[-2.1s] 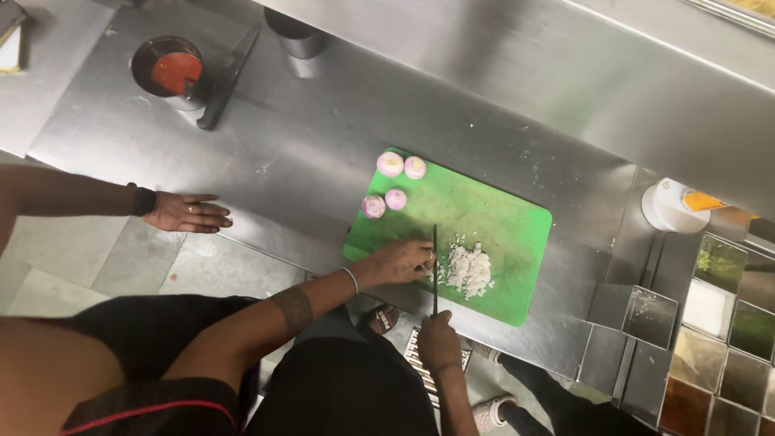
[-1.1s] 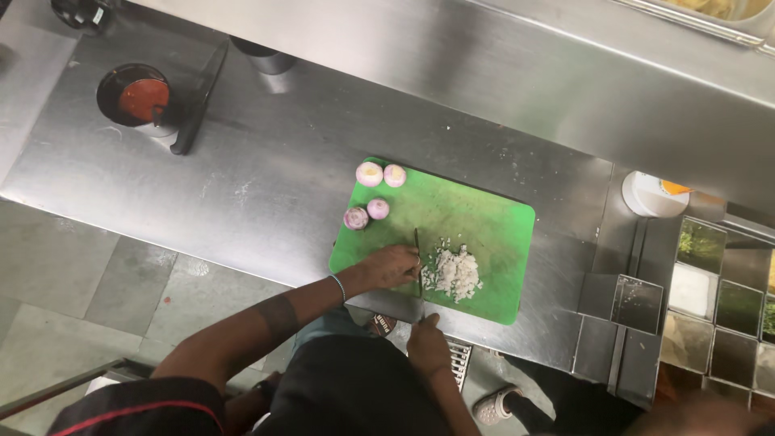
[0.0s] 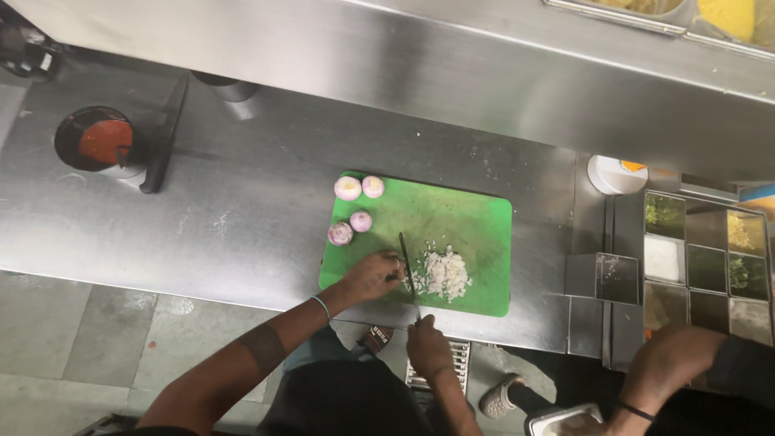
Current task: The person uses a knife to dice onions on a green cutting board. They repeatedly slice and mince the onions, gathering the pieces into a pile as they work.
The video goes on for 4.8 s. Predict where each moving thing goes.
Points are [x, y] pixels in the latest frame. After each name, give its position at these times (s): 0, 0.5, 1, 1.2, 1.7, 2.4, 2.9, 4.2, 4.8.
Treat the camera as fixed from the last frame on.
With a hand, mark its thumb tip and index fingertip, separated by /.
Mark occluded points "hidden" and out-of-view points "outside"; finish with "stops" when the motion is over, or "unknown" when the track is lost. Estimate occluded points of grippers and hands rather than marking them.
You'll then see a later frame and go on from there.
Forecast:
kitchen knife with dark handle: [409, 276] [417, 267] [464, 275] [449, 265] [443, 287] [426, 267] stops
small peeled red onion: [361, 220] [361, 220] [361, 220] [361, 220] [361, 220] [381, 244] [393, 258] [415, 278] [413, 279]
left hand: [397, 283]/[398, 276] [394, 266]/[393, 245] [431, 260]/[423, 231] [395, 257]/[393, 234] [412, 268]/[405, 238] [369, 236]/[370, 208] [396, 268]/[394, 245] [413, 290]/[418, 276] [409, 288]/[415, 277]
right hand: [411, 327]/[426, 327] [417, 315]/[424, 320] [453, 318]/[456, 326] [441, 311]/[449, 314] [428, 304]/[439, 302] [429, 314]/[429, 309] [433, 315]/[431, 314] [425, 313]/[434, 313] [421, 310]/[430, 311]

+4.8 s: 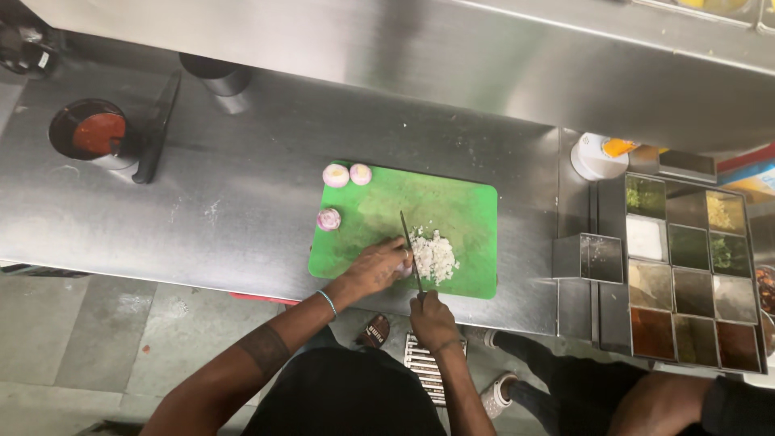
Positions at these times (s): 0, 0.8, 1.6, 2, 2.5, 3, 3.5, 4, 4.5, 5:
kitchen knife with dark handle: [412, 256] [408, 260] [406, 252] [410, 261] [410, 260] [413, 249] [432, 258] [416, 255] [415, 259] [406, 251]
left hand: [399, 276]/[405, 264] [398, 272]/[402, 267] [402, 273]/[403, 265] [401, 275]/[401, 266] [402, 273]/[402, 264] [400, 271]/[403, 260] [397, 280]/[398, 247] [397, 275]/[399, 250] [396, 272]/[401, 261] [400, 269]/[401, 259]

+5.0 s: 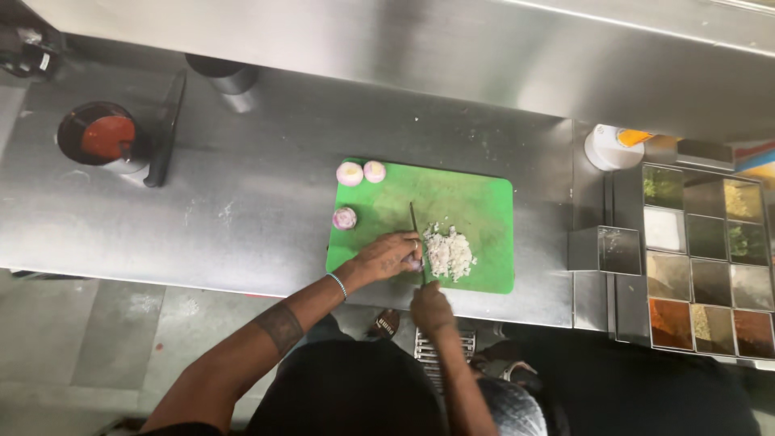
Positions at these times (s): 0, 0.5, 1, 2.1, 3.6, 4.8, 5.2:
kitchen knife with dark handle: [418, 246] [418, 247] [428, 242] [419, 250] [418, 251] [454, 244] [455, 257]
left hand: [415, 266]/[415, 256] [415, 271]/[415, 259] [409, 273]/[416, 253] [412, 266]/[413, 260] [416, 271]/[414, 261] [402, 275]/[430, 258] [403, 285]/[428, 253]
right hand: [419, 294]/[430, 292] [416, 298]/[429, 292] [425, 291]/[433, 291] [421, 299]/[429, 300] [421, 300]/[436, 299] [445, 288]/[451, 300] [444, 296]/[449, 309]

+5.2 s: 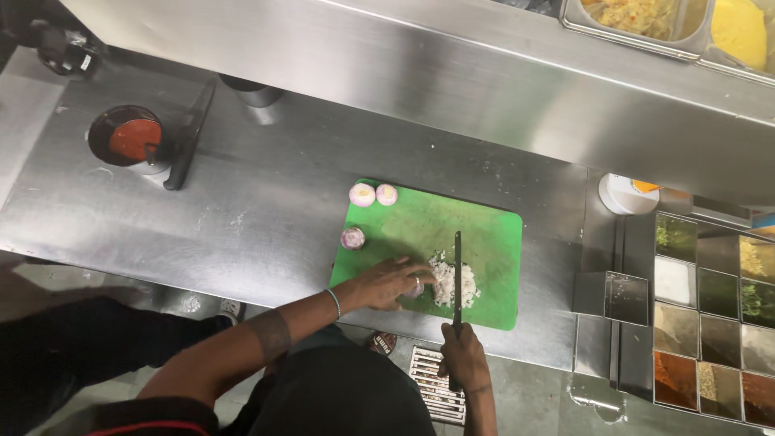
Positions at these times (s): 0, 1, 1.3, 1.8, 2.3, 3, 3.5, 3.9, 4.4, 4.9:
kitchen knife with dark handle: [458, 285] [425, 276] [422, 281] [425, 280] [422, 275] [432, 282] [446, 269] [440, 279] [443, 283] [435, 282]
small peeled red onion: [413, 288] [418, 287] [417, 287] [418, 285] [415, 285] [430, 282] [437, 275] [419, 282] [427, 284] [421, 286]
left hand: [403, 307]/[432, 278] [417, 295]/[417, 286] [419, 290]/[416, 284] [417, 293]/[419, 284] [416, 295]/[417, 285] [431, 288]/[434, 277] [436, 281]/[443, 267] [418, 291]/[424, 275] [426, 293]/[427, 283] [422, 293]/[424, 283]
right hand: [444, 324]/[448, 337] [428, 324]/[436, 331] [424, 334]/[428, 335] [420, 328]/[425, 329] [426, 322]/[438, 329] [428, 332]/[432, 323] [449, 308]/[450, 316] [438, 322]/[444, 329] [443, 325]/[448, 333] [432, 325]/[440, 333]

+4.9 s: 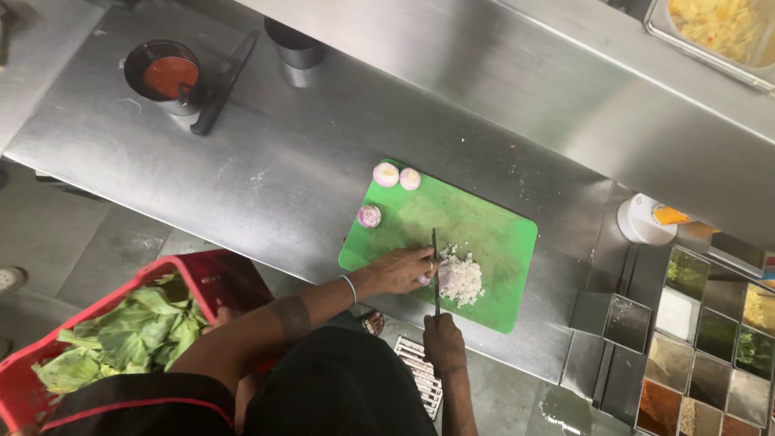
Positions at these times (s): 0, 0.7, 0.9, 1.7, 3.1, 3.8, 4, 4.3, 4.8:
right hand: [426, 316]/[432, 326] [425, 318]/[430, 331] [424, 324]/[429, 336] [415, 322]/[423, 327] [414, 317]/[419, 314] [406, 325]/[414, 333] [406, 319]/[414, 324] [407, 319]/[415, 316] [402, 318]/[409, 311]

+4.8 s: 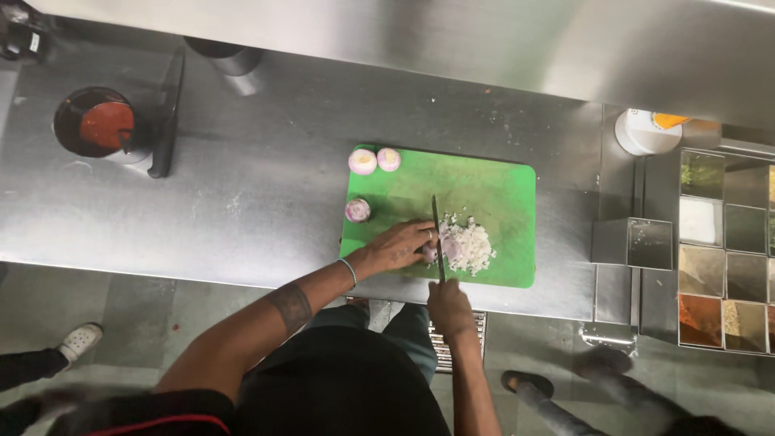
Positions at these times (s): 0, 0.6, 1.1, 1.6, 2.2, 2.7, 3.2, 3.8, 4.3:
kitchen knife with dark handle: [438, 241] [436, 242] [438, 242] [441, 260] [434, 244] [432, 246] [430, 251] [430, 255] [425, 247]
right hand: [424, 297]/[429, 288] [433, 301]/[439, 297] [434, 295]/[435, 290] [433, 315]/[438, 313] [423, 296]/[432, 285] [421, 295]/[435, 300] [422, 296]/[428, 298] [424, 308]/[434, 310] [420, 297]/[434, 298]

